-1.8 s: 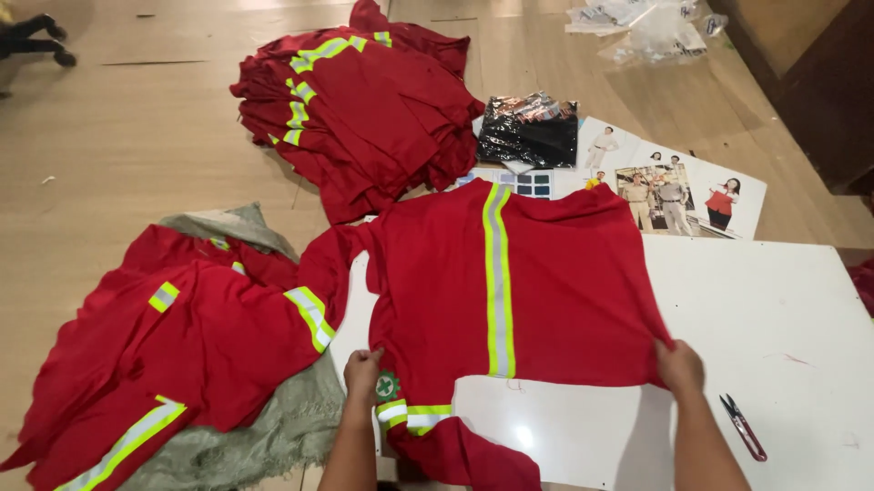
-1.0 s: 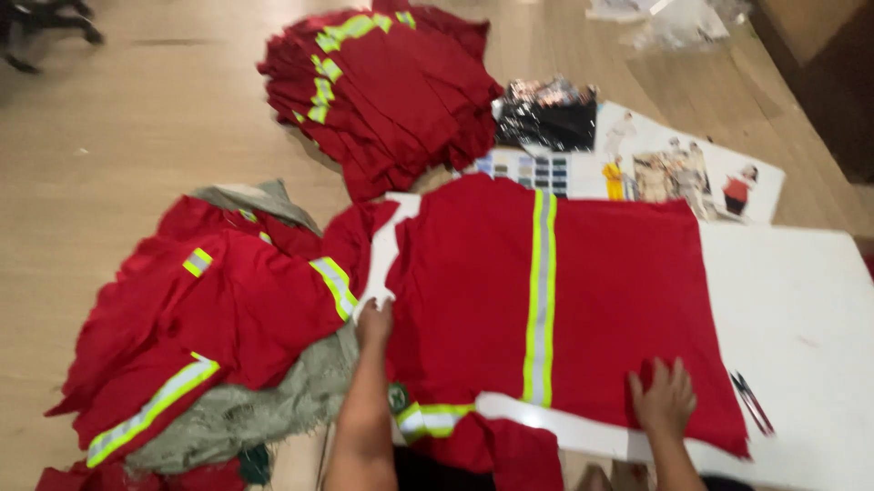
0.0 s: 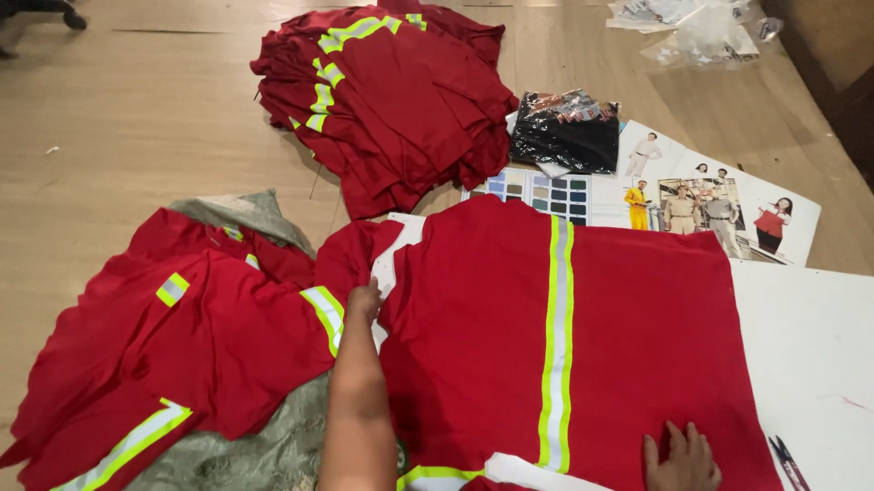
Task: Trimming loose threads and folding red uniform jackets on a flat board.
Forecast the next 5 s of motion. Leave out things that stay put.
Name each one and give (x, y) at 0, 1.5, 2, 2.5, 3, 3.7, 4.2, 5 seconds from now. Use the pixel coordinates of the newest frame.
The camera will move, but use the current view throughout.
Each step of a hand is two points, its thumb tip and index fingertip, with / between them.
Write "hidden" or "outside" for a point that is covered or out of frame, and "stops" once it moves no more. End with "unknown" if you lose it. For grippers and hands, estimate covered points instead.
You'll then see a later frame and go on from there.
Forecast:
left hand: (374, 277)/(380, 293) (398, 249)/(392, 272) (412, 261)/(415, 243) (428, 253)/(410, 254) (406, 251)/(409, 250) (412, 238)/(407, 259) (414, 249)/(415, 253) (391, 244)/(389, 247)

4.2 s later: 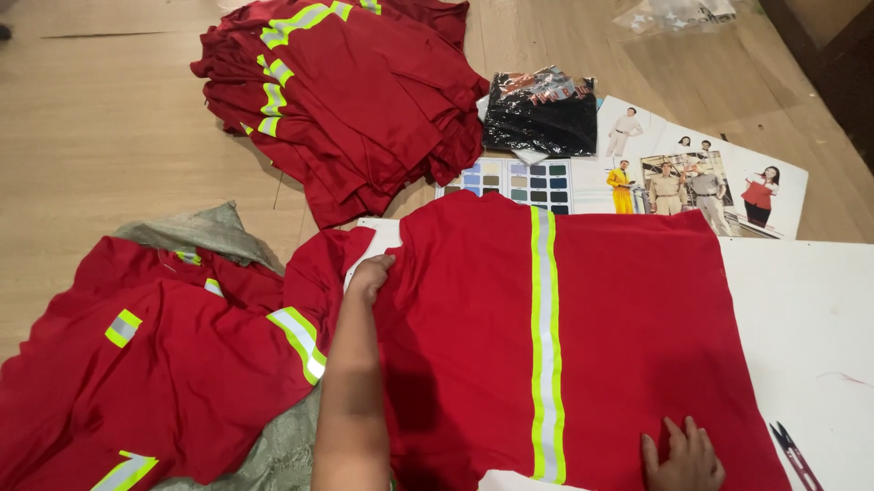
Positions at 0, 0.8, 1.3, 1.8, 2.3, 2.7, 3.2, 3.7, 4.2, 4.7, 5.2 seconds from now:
red-handled thread snips: (795, 457) (795, 457) (795, 457) (795, 457) (795, 457) (795, 457) (795, 457) (795, 457) (795, 457) (808, 444) (477, 347)
left hand: (390, 258)/(393, 261) (364, 255)/(364, 257) (352, 243)/(354, 262) (359, 284)/(358, 295) (356, 288)/(356, 295) (344, 288)/(345, 287) (336, 294)/(341, 292) (384, 295)/(390, 295) (458, 348)/(461, 347) (410, 337)/(416, 336) (406, 340)/(409, 340)
right hand: (643, 438)/(670, 426) (643, 438)/(669, 427) (644, 434)/(672, 421) (648, 432)/(673, 420) (646, 431)/(671, 419) (645, 432)/(671, 418) (643, 433)/(668, 421) (645, 434)/(669, 422) (708, 427)/(717, 429) (801, 446)/(809, 447) (496, 350)/(485, 337)

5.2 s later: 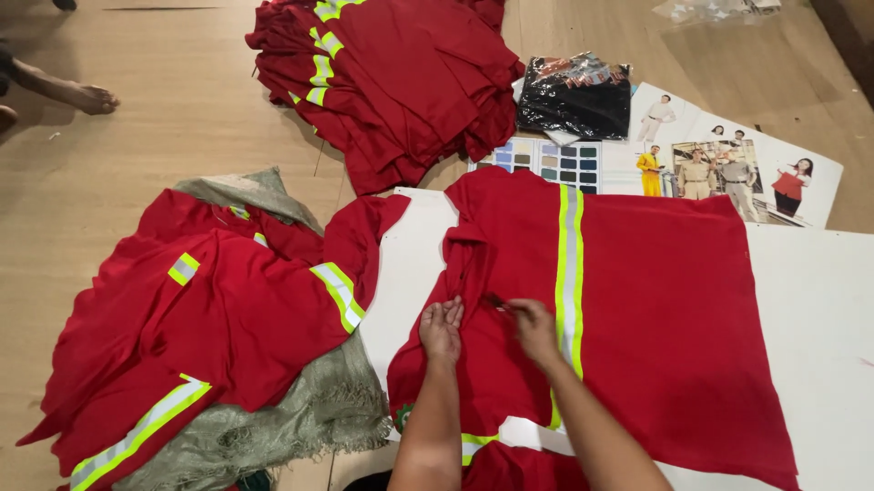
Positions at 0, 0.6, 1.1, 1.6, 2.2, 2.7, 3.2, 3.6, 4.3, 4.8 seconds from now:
red-handled thread snips: (503, 306) (479, 307) (476, 299) (482, 295) (783, 419) (815, 473) (845, 476) stops
left hand: (433, 303)/(436, 304) (436, 303)/(439, 305) (436, 304)/(438, 306) (435, 304)/(438, 307) (323, 369)/(334, 375) (412, 370)/(405, 357) (435, 317)/(435, 317) (389, 331)/(394, 351) (471, 401)/(461, 374) (493, 438)/(510, 414)
right hand: (518, 314)/(509, 302) (484, 321)/(484, 302) (480, 313)/(481, 297) (483, 310)/(485, 296) (777, 422)/(778, 416) (800, 458)/(794, 464) (746, 430)/(747, 421) (759, 422)/(769, 440) (770, 441)/(784, 444) (788, 466)/(776, 454)

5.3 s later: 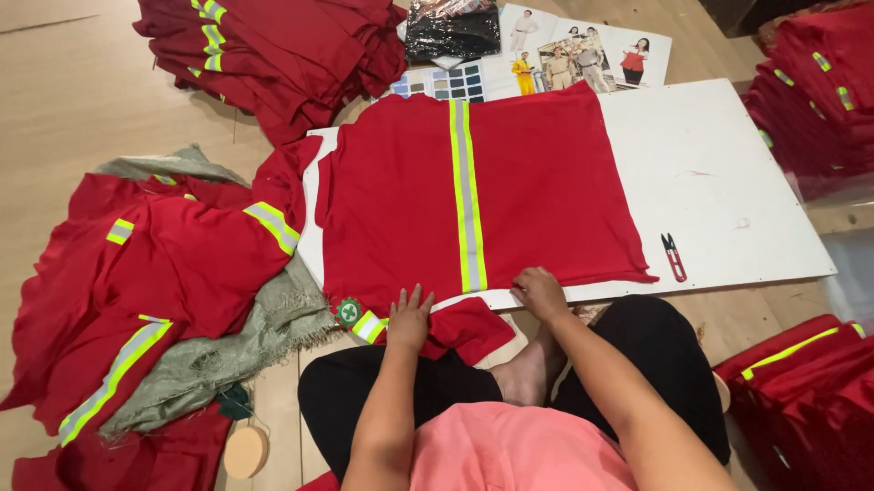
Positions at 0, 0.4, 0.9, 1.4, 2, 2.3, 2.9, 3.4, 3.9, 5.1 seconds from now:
left hand: (423, 320)/(433, 294) (422, 320)/(433, 296) (421, 318)/(434, 294) (421, 318)/(433, 296) (424, 314)/(430, 304) (424, 310)/(430, 302) (420, 306)/(418, 305) (428, 313)/(425, 309) (376, 300)/(365, 303) (328, 241)/(322, 240)
right hand: (512, 291)/(514, 283) (515, 285)/(516, 290) (511, 290)/(511, 278) (540, 327)/(544, 331) (637, 257)/(648, 256) (634, 258)/(640, 260) (637, 284)/(650, 277) (661, 261)/(671, 257) (583, 271)/(593, 261) (509, 267)/(527, 250)

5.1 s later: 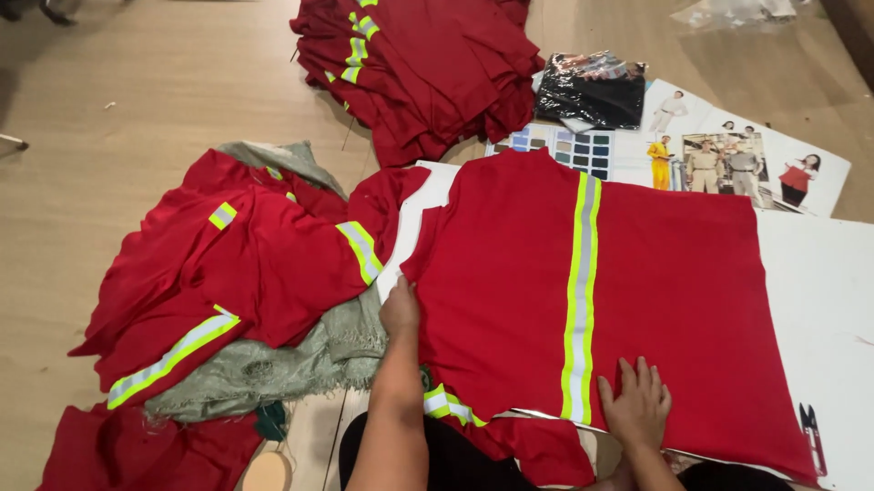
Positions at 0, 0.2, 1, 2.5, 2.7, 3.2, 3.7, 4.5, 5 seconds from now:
red uniform jacket with reflective stripes: (580, 301) (578, 303) (574, 293) (575, 303) (576, 317) (564, 313) (558, 309) stops
left hand: (411, 286)/(404, 281) (408, 285)/(400, 300) (401, 331)/(400, 331) (561, 361)/(563, 332) (549, 342)/(537, 307) (482, 275)/(458, 261) (481, 232)/(457, 216) (475, 231)/(455, 217) (499, 289)/(477, 262)
right hand: (602, 379)/(626, 363) (601, 379)/(624, 363) (592, 389)/(611, 360) (579, 345)/(590, 324) (565, 328)/(579, 305) (685, 296)/(723, 295) (709, 257)/(734, 251) (739, 240)/(735, 243) (683, 345)/(721, 328)

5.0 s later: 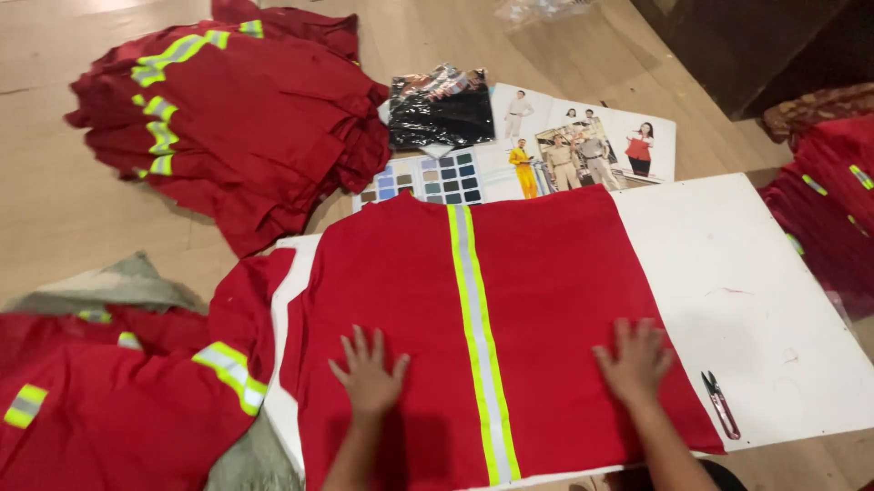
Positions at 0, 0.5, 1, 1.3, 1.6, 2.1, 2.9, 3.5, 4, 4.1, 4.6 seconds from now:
red uniform jacket with reflective stripes: (479, 341) (496, 325) (479, 315) (480, 317) (477, 318) (476, 316) (473, 311) (471, 300) (475, 310) stops
left hand: (406, 356)/(375, 332) (376, 459)/(330, 426) outside/(335, 484) (370, 490)/(351, 484) outside outside/(352, 485) (307, 391)/(306, 392) (314, 401)/(316, 403) (312, 402)/(306, 405) (320, 412)/(309, 409) (318, 393)/(318, 398)
right hand: (596, 348)/(623, 319) (641, 402)/(666, 370) (673, 409)/(683, 394) (691, 418)/(701, 420) (684, 414)/(696, 418) (692, 424)/(693, 398) (697, 352)/(691, 347) (670, 340)/(666, 348) (673, 334)/(671, 346) (674, 332)/(676, 345) (678, 339)/(685, 347)

